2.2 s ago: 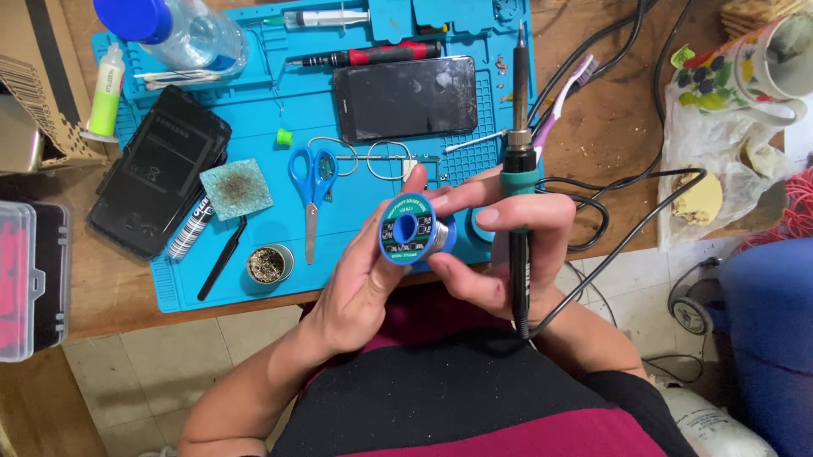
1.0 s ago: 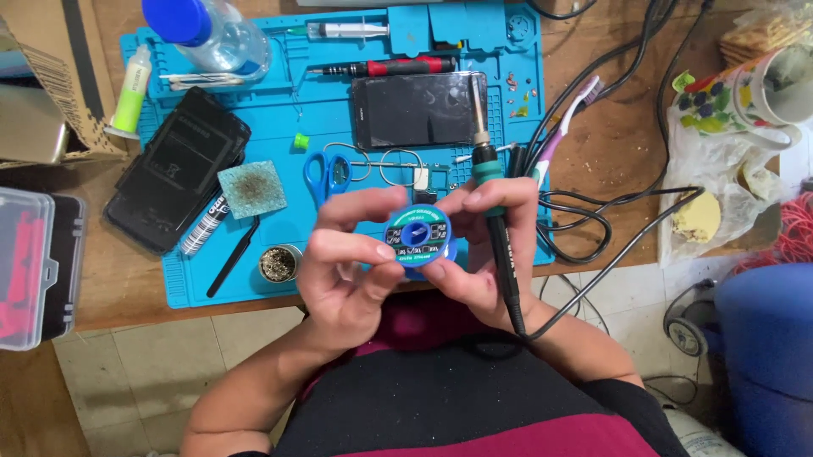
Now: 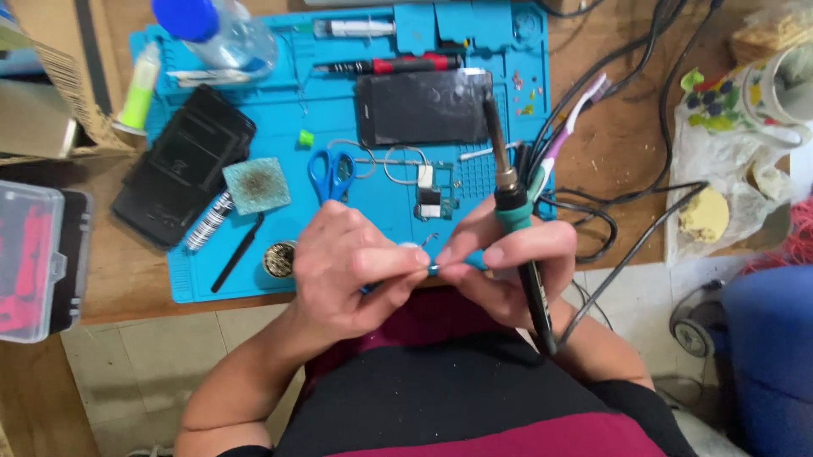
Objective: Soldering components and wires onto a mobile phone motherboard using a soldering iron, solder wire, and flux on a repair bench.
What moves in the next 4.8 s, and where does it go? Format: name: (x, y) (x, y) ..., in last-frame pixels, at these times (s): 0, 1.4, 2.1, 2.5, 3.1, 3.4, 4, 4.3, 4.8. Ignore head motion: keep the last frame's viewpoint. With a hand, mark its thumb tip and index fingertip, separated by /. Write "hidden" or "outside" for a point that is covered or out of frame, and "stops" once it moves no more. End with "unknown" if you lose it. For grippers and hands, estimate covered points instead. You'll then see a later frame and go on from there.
black and teal soldering iron: (514, 221) (507, 238) (505, 237) (506, 237) (504, 239) (504, 240) (509, 245) (488, 252) (481, 248)
blue solder wire spool: (381, 279) (359, 241) (358, 241) (359, 243) (362, 243) (363, 242) (367, 242) (360, 236) (367, 240)
left hand: (426, 276)/(427, 259) (394, 210)/(387, 213) (396, 212)/(388, 214) (397, 214)/(388, 216) (400, 212)/(393, 215) (402, 212)/(396, 215) (395, 210)/(388, 219) (381, 203)/(374, 219) (387, 206)/(379, 224)
right hand: (441, 280)/(496, 259) (521, 249)/(524, 236) (520, 246)/(521, 236) (519, 247)/(523, 235) (517, 249)/(521, 236) (517, 250)/(520, 236) (510, 262)/(524, 243) (483, 264)/(501, 250) (475, 258)/(494, 248)

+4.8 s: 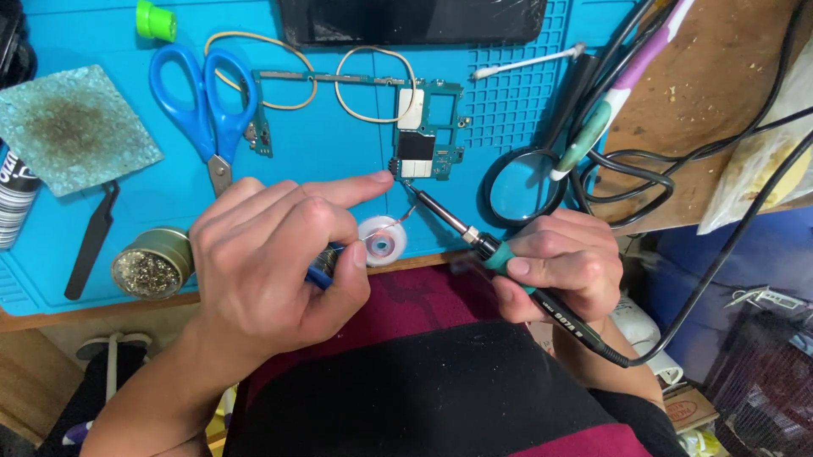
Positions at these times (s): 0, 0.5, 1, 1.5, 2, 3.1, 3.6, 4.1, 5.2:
black and teal soldering iron: (503, 260) (501, 259) (503, 260) (502, 259) (501, 259) (564, 279) (510, 271) (503, 267) (571, 314)
blue solder wire spool: (323, 267) (326, 266) (327, 264) (326, 264) (326, 263) (254, 208) stops
left hand: (359, 231)/(344, 247) (362, 228)/(345, 246) (364, 227)/(346, 246) (366, 228)/(347, 245) (366, 230)/(349, 246) (400, 225)/(388, 225) (392, 207)/(392, 215) (380, 203)/(392, 208) (420, 256)/(411, 247)
right hand: (493, 273)/(525, 266) (492, 272)/(522, 266) (490, 272)/(523, 266) (492, 274)/(522, 269) (493, 273)/(522, 268) (549, 298)/(592, 285) (503, 285)/(533, 272) (494, 280)/(524, 268) (554, 326)/(584, 317)

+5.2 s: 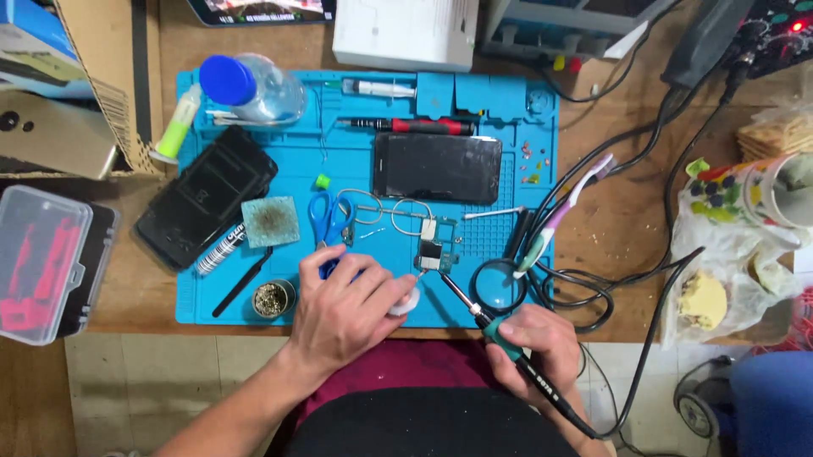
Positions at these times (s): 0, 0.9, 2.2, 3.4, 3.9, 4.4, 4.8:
black and teal soldering iron: (499, 334) (495, 322) (498, 321) (472, 315) stops
white desoldering wick spool: (404, 301) (397, 301) (396, 291) (401, 281) stops
left hand: (414, 293)/(408, 283) (400, 301)/(406, 281) (408, 293)/(401, 281) (400, 263)/(402, 272) stops
right hand: (491, 344)/(505, 333) (488, 334)/(502, 324) (489, 332)/(502, 320) (468, 323)/(483, 317) (470, 323)/(486, 317) stops

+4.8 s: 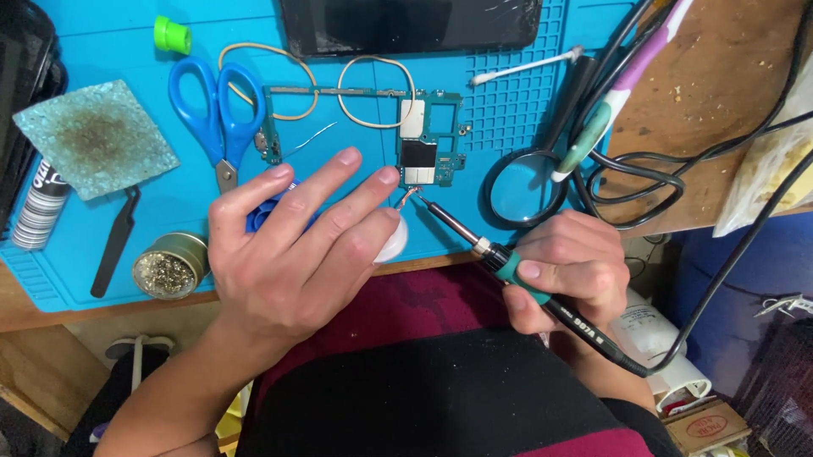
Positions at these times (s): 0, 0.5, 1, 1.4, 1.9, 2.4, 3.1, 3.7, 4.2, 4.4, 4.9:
black and teal soldering iron: (511, 269) (504, 264) (498, 262) (497, 262) (497, 261) (495, 261) (498, 263) (496, 260) (502, 263) (497, 261) (495, 260)
right hand: (511, 283)/(534, 269) (500, 276)/(523, 266) (494, 276)/(519, 265) (492, 275)/(518, 264) (494, 276)/(517, 266) (492, 276)/(515, 266) (493, 276)/(518, 265) (493, 274)/(518, 264) (500, 280)/(524, 266) (495, 275)/(519, 265) (491, 274)/(517, 266)

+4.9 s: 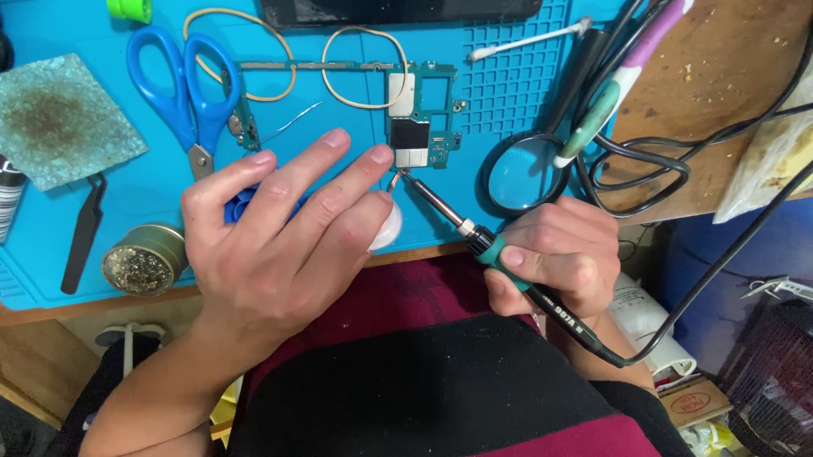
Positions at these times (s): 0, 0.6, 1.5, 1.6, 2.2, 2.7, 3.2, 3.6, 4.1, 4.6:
left hand: (371, 185)/(378, 210) (370, 188)/(379, 209) (374, 187)/(382, 207) (372, 188)/(381, 210) (374, 185)/(384, 205) (377, 192)/(380, 205) (381, 181)/(385, 188) (381, 182)/(385, 189) (379, 180)/(384, 196) (382, 185)/(383, 204)
right hand: (490, 266)/(518, 258) (491, 269)/(515, 259) (491, 266)/(517, 256) (490, 269)/(518, 257) (490, 269)/(515, 258) (504, 271)/(534, 260) (495, 270)/(525, 259) (493, 266)/(518, 257) stops

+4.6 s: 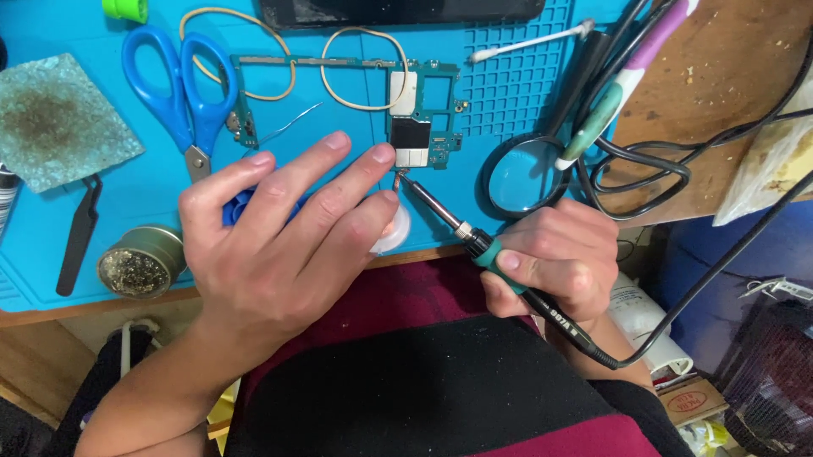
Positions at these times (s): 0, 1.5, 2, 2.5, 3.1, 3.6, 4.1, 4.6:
left hand: (381, 190)/(382, 208) (382, 206)/(395, 203) (392, 205)/(400, 195) (391, 198)/(404, 191) (378, 197)/(379, 218) (377, 193)/(384, 215) (381, 196)/(392, 209) (384, 196)/(393, 206)

